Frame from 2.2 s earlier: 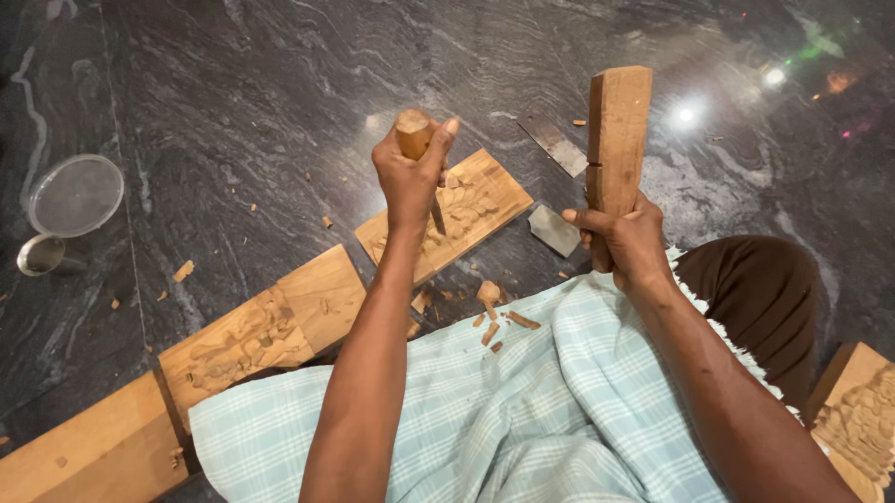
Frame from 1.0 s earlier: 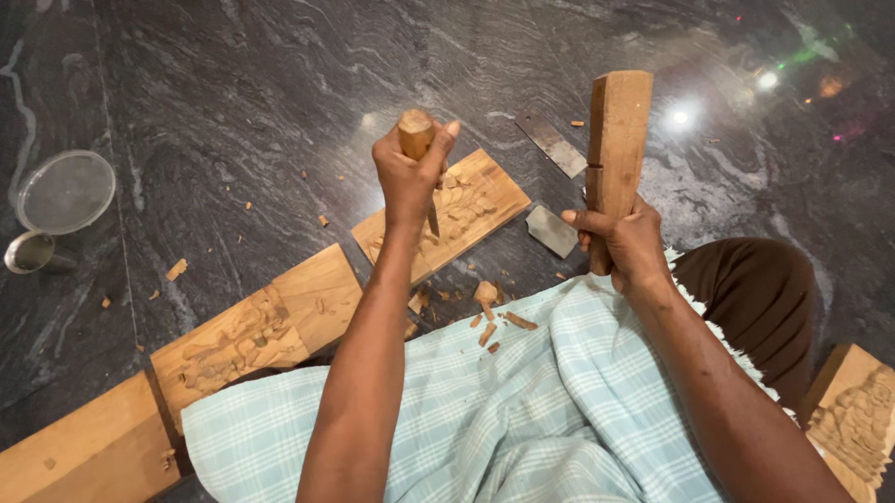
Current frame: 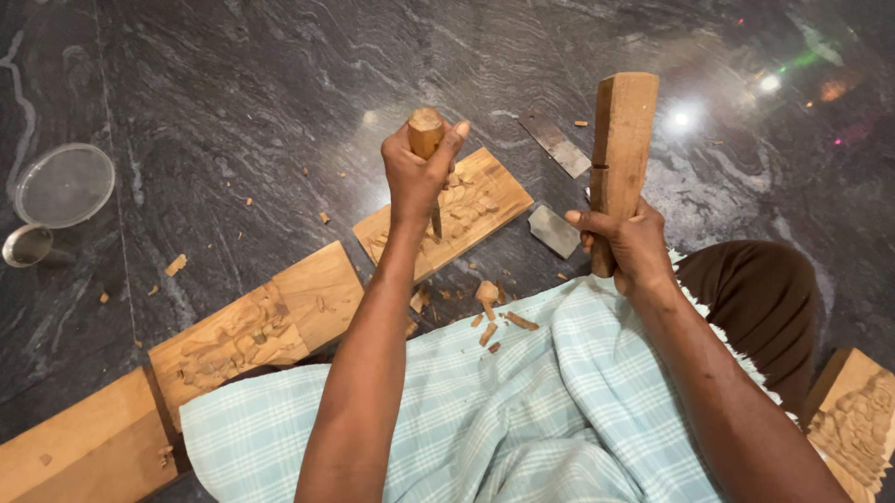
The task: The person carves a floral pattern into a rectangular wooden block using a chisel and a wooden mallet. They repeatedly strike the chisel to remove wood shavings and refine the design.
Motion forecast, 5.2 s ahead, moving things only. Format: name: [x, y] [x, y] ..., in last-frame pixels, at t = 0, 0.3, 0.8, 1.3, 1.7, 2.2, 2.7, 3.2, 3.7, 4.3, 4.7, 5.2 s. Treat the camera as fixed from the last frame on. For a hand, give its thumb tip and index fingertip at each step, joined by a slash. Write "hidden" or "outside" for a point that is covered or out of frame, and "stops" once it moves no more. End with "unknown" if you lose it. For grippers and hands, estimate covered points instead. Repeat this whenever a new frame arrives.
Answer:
wooden-handled chisel: [428, 165] [428, 165] [422, 171] [406, 179] [454, 188] [415, 163] [432, 164] [436, 161] [444, 165] [396, 223] [359, 216] [341, 286]
wooden block mallet: [621, 170] [620, 169] [616, 169] [612, 170] [606, 164] [603, 134] [476, 74] [598, 19] [614, 13] [564, 159] [519, 205] [500, 170]
short wooden block with leaf carving: [446, 214] [446, 214] [446, 214] [446, 214] [446, 214] [446, 214] [446, 214] [446, 214] [446, 214] [446, 214] [449, 259] [448, 252]
left hand: [464, 125]/[451, 139] [465, 125]/[452, 138] [449, 135]/[442, 139] [423, 141]/[420, 142] [487, 162]/[481, 154] [438, 126]/[439, 128] [462, 140]/[455, 140] [466, 138]/[457, 142] [470, 145]/[460, 147] [418, 213]/[423, 203] [397, 205]/[387, 175] [390, 264]/[392, 257]
right hand: [572, 216]/[593, 201] [572, 216]/[594, 201] [572, 219]/[593, 201] [568, 219]/[591, 200] [564, 218]/[589, 197] [570, 207]/[606, 166] [527, 129]/[539, 81] [559, 67]/[567, 21] [593, 19]/[591, 34] [580, 219]/[600, 170] [517, 260]/[534, 232] [498, 221]/[518, 194]

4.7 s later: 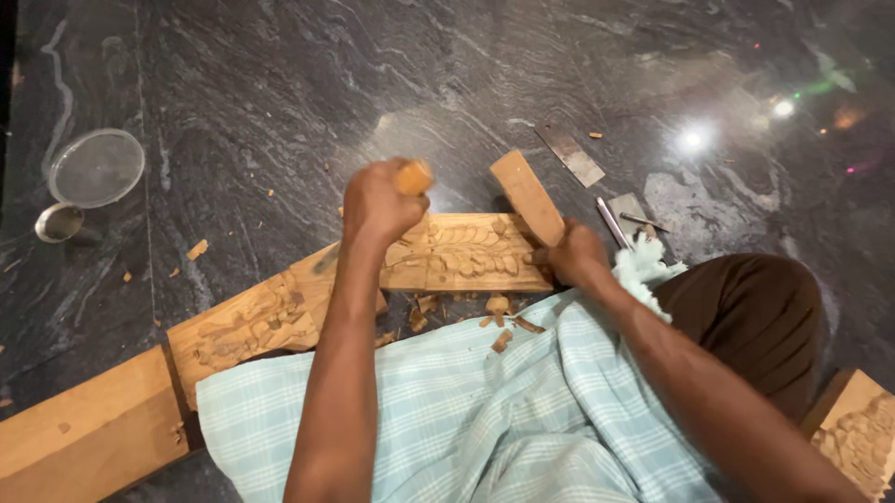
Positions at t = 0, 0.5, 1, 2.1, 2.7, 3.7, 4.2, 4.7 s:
wooden-handled chisel: [380, 207] [357, 276] [355, 274] [384, 218] [358, 239] [379, 202] [389, 200] [401, 199]
wooden block mallet: [534, 205] [517, 171] [522, 162] [583, 203] stops
left hand: [417, 198]/[409, 169] [406, 257]/[407, 251] [393, 249]/[390, 240] [407, 176]/[396, 173] [365, 200]/[356, 186] [399, 164]/[381, 154] [398, 169]/[395, 162] [416, 171]/[413, 163]
right hand: [530, 259]/[547, 233] [512, 221]/[533, 196] [514, 212]/[532, 190] [558, 237]/[573, 234] [554, 239]/[569, 229] stops

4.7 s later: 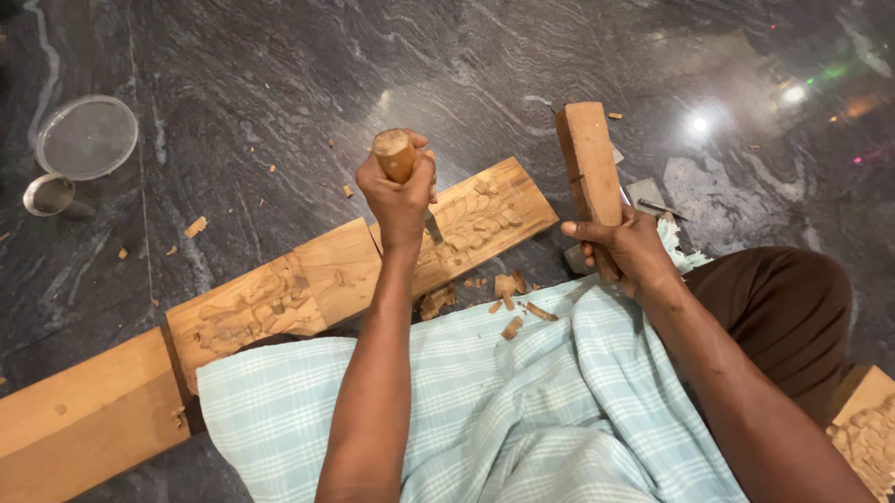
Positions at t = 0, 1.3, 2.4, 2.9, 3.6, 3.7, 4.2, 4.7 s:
wooden-handled chisel: [408, 182] [432, 171] [394, 181] [438, 173] [334, 196] [355, 190] [386, 186] [387, 182]
wooden block mallet: [594, 187] [614, 38] [638, 51] [539, 64] [563, 180] stops
left hand: [425, 153]/[423, 144] [457, 148]/[449, 136] [411, 155]/[410, 146] [464, 156]/[457, 147] [337, 156]/[330, 152] [365, 148]/[354, 150] [402, 146]/[399, 150] [406, 142]/[404, 149]
right hand: [569, 228]/[583, 214] [569, 86]/[622, 37] [569, 107]/[626, 55] [540, 129]/[555, 96] [546, 242]/[567, 209] [542, 244]/[557, 225] stops

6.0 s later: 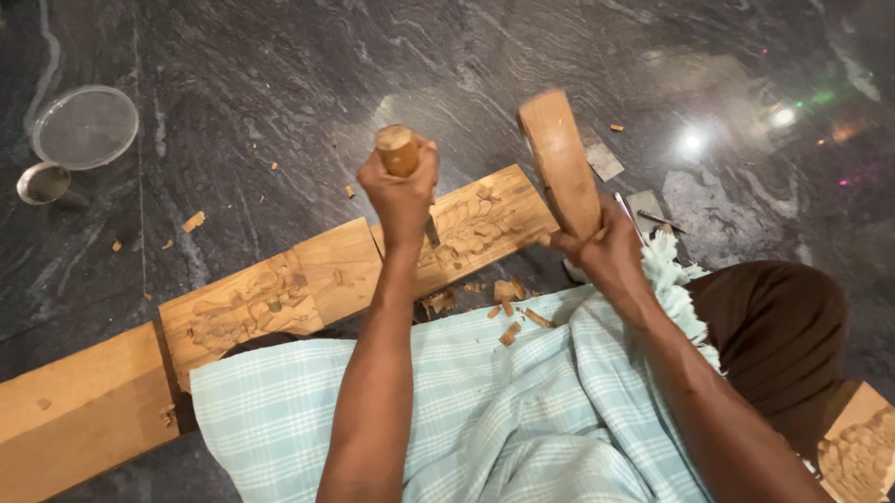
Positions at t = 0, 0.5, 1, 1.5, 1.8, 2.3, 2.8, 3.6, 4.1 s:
wooden-handled chisel: [408, 177] [414, 174] [415, 182] [394, 184] [422, 190] [433, 201] [413, 195] [421, 191] [439, 195]
wooden block mallet: [564, 170] [485, 46] [454, 94] [569, 80] [556, 71] [464, 142] [516, 111] [628, 76] [530, 69]
left hand: [431, 145]/[429, 147] [439, 144]/[435, 147] [441, 162]/[436, 150] [410, 148]/[410, 143] [448, 163]/[445, 160] [462, 177]/[452, 179] [433, 172]/[428, 160] [448, 165]/[445, 160] [464, 178]/[460, 173]
right hand: [546, 234]/[573, 201] [498, 105]/[519, 31] [520, 134]/[525, 92] [561, 159]/[609, 108] [548, 149]/[605, 96] [530, 160]/[537, 126] [528, 194]/[560, 141] [572, 159]/[633, 119] [543, 160]/[575, 97]

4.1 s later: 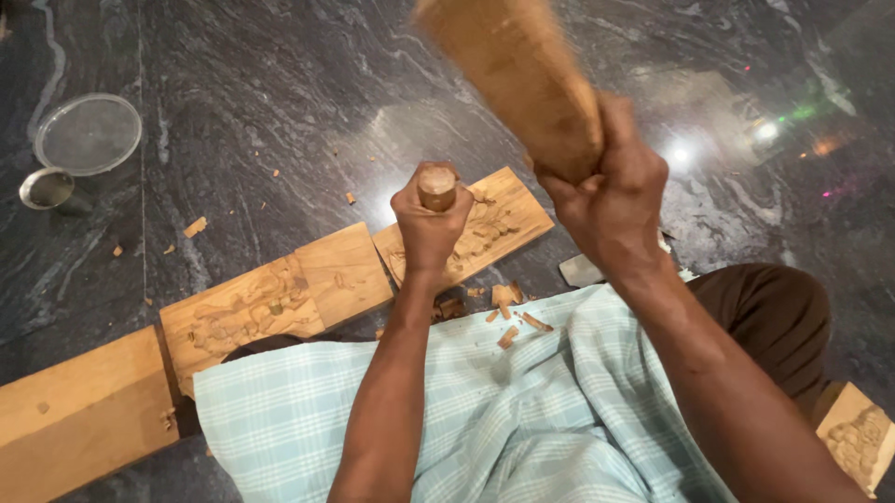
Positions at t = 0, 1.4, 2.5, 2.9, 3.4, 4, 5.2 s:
wooden-handled chisel: [436, 203] [423, 211] [535, 233] [534, 228] [521, 226] stops
wooden block mallet: [523, 81] [500, 164] [656, 213] [666, 201] [611, 212] [619, 189] [604, 200]
left hand: [461, 186]/[456, 181] [449, 190]/[439, 171] [583, 228]/[560, 218] [575, 219]/[552, 215] [569, 217]/[547, 210] [555, 204]/[539, 192] [556, 212]/[543, 191]
right hand: [537, 168]/[566, 107] [551, 212]/[558, 161] [621, 237]/[630, 235] [616, 246]/[632, 248] [597, 263]/[631, 240] [592, 251]/[618, 227] [594, 253]/[621, 222]

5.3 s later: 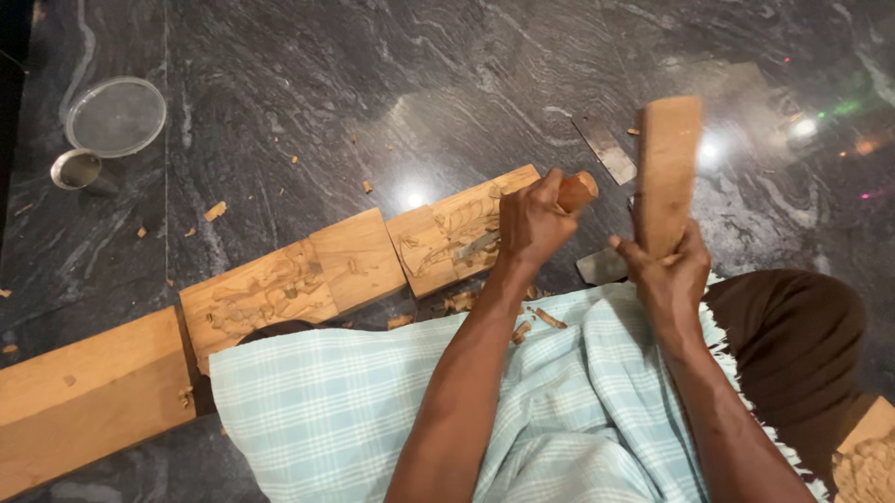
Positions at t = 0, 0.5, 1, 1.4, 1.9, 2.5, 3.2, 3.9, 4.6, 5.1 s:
wooden-handled chisel: [540, 215] [533, 217] [407, 155] [315, 187] [270, 192] [272, 189] [324, 254] [443, 193] [588, 199] [583, 202]
wooden block mallet: [666, 184] [662, 186] [618, 201] [586, 188] [602, 196] [602, 196] [602, 196] [605, 222] [781, 155] [780, 150]
short wooden block with leaf carving: [471, 231] [471, 231] [471, 231] [475, 233] [483, 188] [472, 169] [481, 244] [492, 258] stops
left hand: [578, 203]/[563, 191] [565, 204]/[557, 190] [443, 123]/[425, 107] [333, 154]/[325, 146] [280, 156]/[273, 148] [285, 156]/[276, 149] [392, 253]/[368, 229] [491, 181]/[476, 139] [622, 188]/[625, 159] [626, 193]/[615, 178]
right hand: [617, 246]/[648, 226] [612, 248]/[638, 229] [591, 245]/[608, 236] [529, 248]/[559, 179] [473, 226]/[486, 137] [457, 174]/[480, 107] [515, 235]/[542, 207] [588, 253]/[624, 221] [738, 190]/[744, 188] [718, 191]/[741, 188]

